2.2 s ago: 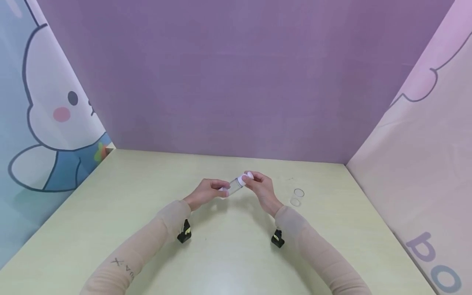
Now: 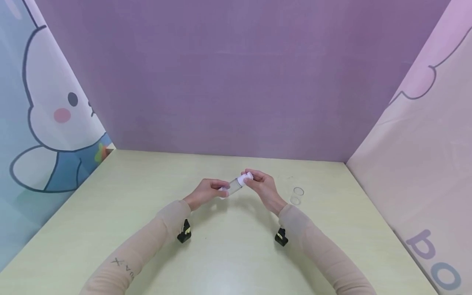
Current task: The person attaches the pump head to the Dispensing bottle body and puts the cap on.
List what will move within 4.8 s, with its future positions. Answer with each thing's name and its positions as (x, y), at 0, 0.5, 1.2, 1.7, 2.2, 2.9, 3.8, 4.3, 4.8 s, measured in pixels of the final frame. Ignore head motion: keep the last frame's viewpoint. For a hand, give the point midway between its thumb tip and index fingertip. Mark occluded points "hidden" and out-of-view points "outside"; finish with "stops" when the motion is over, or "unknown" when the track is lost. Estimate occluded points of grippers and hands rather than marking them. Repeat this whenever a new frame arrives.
right hand: (243, 176) (243, 176) (242, 176) (242, 176) (242, 175) (245, 174) (245, 174) (244, 175) (254, 172)

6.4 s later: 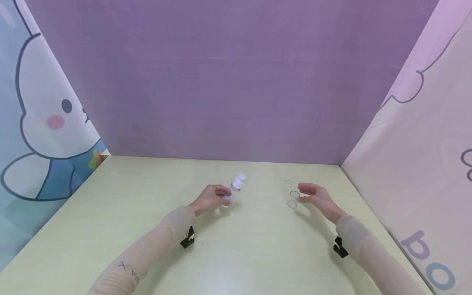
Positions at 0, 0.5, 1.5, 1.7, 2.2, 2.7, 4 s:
clear dispensing bottle body: (232, 193) (232, 194) (232, 195) (233, 195) (234, 196) (234, 196) (244, 195)
white pump head: (239, 181) (239, 182) (241, 184) (241, 184) (241, 184) (241, 184) (250, 182)
clear plastic cap: (294, 199) (293, 198) (293, 198) (293, 197) (294, 188) (292, 182) (269, 168)
left hand: (230, 198) (229, 198) (231, 200) (231, 200) (231, 201) (232, 201) (242, 199)
right hand: (297, 192) (292, 197) (290, 197) (290, 196) (290, 186) (287, 181) (268, 161)

